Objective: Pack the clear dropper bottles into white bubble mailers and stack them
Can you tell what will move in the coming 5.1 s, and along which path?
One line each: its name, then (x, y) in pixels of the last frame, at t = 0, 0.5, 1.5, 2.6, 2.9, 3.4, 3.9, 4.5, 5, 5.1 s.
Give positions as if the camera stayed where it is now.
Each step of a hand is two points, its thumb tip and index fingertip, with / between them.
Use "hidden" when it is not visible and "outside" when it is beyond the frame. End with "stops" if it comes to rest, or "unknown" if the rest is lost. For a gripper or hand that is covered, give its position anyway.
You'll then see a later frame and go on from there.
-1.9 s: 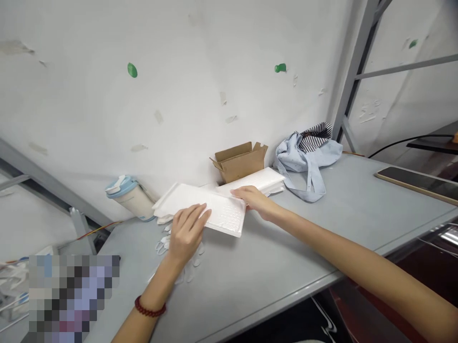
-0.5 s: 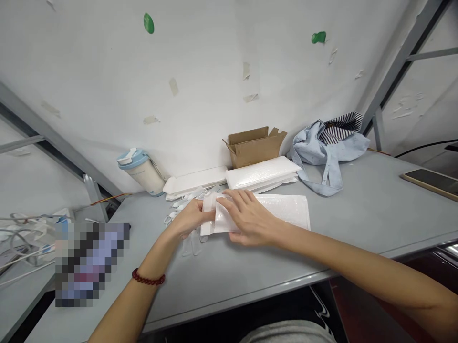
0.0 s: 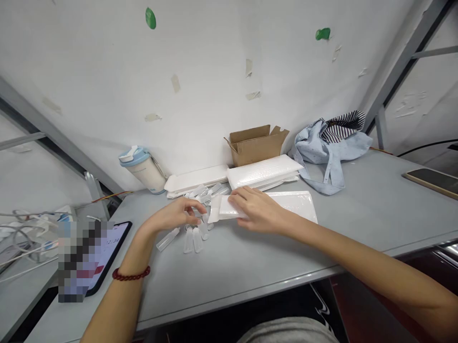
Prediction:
clear dropper bottle: hidden hidden hidden (208, 202) (218, 205) hidden hidden hidden hidden hidden
left hand: (203, 219)/(207, 216) (202, 214)/(211, 211) (222, 213)/(226, 207) (210, 206)/(209, 199) (219, 206)/(216, 205) (225, 213)/(230, 198) (221, 212)/(225, 215) (214, 218)/(204, 226) (204, 216)/(207, 212) (202, 207)/(204, 202)

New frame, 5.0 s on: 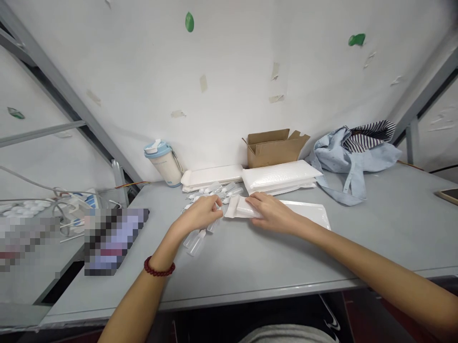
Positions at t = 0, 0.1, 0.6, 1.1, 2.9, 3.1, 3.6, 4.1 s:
white bubble mailer: (279, 212) (279, 213) (278, 212) (279, 213) (268, 208) (265, 206) (268, 211) (280, 215)
clear dropper bottle: hidden (216, 199) (228, 203) hidden hidden hidden hidden hidden
clear dropper bottle: hidden hidden hidden hidden (206, 251) (208, 249) (216, 209) hidden
left hand: (220, 212)/(222, 209) (219, 203)/(219, 199) (228, 202)/(228, 204) (233, 210)/(238, 209) (195, 257)/(206, 255) (200, 255)/(210, 252) (208, 208)/(210, 203) (240, 212)/(240, 211)
right hand: (254, 219)/(247, 207) (254, 219)/(246, 207) (254, 217)/(246, 205) (254, 219)/(244, 206) (257, 217)/(241, 199) (256, 217)/(239, 198) (255, 223)/(241, 205) (256, 221)/(247, 214)

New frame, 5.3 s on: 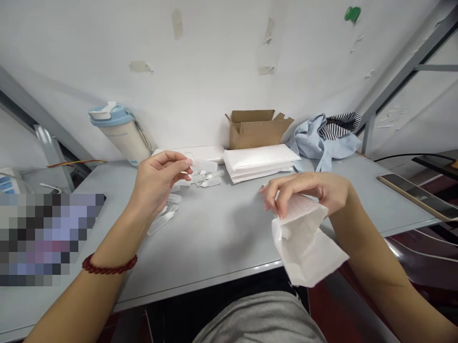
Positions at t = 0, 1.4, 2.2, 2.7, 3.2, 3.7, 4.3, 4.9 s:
white bubble mailer: (304, 233) (302, 231) (259, 199) (271, 190) (271, 154) (269, 148) stops
clear dropper bottle: (189, 166) (216, 201) hidden hidden (198, 203) stops
left hand: (192, 161)/(188, 163) (214, 191)/(210, 191) (218, 197)/(215, 203) (226, 211)/(229, 209) (234, 163)/(225, 178) (234, 152)/(231, 155) (191, 161)/(189, 158) (191, 159)/(191, 160)
right hand: (314, 227)/(284, 220) (310, 227)/(272, 208) (231, 213)/(218, 205) (237, 199)/(227, 199) (248, 176)/(251, 161) (274, 155)/(266, 153) (273, 158)/(269, 151) (266, 159)/(266, 152)

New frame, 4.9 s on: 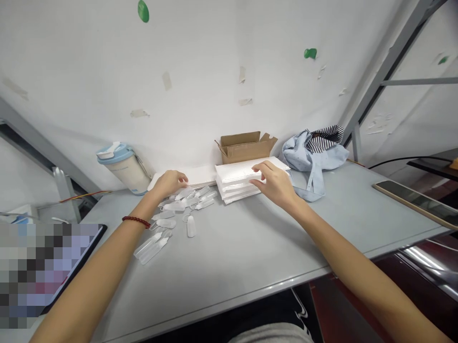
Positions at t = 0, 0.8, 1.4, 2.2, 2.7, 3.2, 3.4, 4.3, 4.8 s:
white bubble mailer: (190, 176) (188, 176) (185, 174) (177, 157) (248, 229) (252, 230) (252, 231) (239, 225) (237, 230)
left hand: (186, 184)/(186, 183) (183, 184)/(188, 184) (178, 182)/(182, 184) (158, 180)/(163, 175) (211, 225)/(221, 223) (211, 218)/(203, 228) (214, 232)/(209, 239) (217, 222)/(215, 225) (208, 214)/(207, 215)
right hand: (253, 180)/(252, 173) (259, 176)/(254, 173) (258, 175)/(253, 175) (257, 176)/(254, 174) (258, 174)/(257, 177) (245, 250)/(227, 215) (237, 257)/(222, 220) (230, 238)/(213, 219) (227, 241)/(209, 220)

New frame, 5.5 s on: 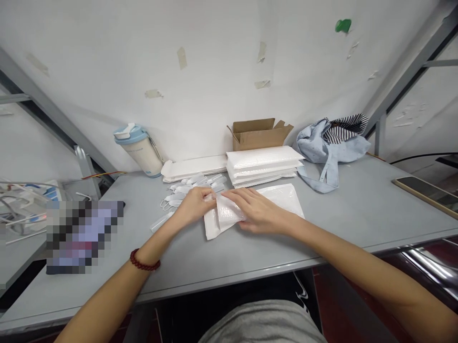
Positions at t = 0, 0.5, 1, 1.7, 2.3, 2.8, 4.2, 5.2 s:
clear dropper bottle: (161, 223) (161, 223) (161, 223) (161, 223) (161, 223) (181, 196) hidden hidden
clear dropper bottle: (168, 229) (168, 229) (168, 229) (168, 229) (168, 229) (168, 229) hidden (193, 205)
left hand: (219, 201)/(214, 206) (209, 204)/(204, 199) (213, 203)/(218, 196) (201, 191)/(202, 192) (168, 216)/(163, 216) (182, 194)/(181, 195) (215, 207)/(211, 217) (189, 195)/(189, 199)
right hand: (242, 220)/(220, 196) (242, 207)/(231, 175) (240, 214)/(231, 182) (240, 210)/(232, 181) (241, 207)/(233, 180) (238, 214)/(228, 187) (237, 217)/(224, 190) (236, 214)/(227, 188)

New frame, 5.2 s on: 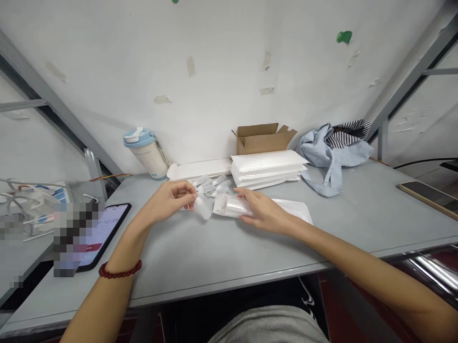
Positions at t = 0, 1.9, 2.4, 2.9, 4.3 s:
white bubble mailer: (263, 210) (265, 213) (259, 213) (269, 217) (271, 216)
right hand: (242, 217)/(233, 191) (243, 225)/(229, 201) (240, 215)/(234, 211) (238, 232)/(231, 219) (239, 233)/(232, 231)

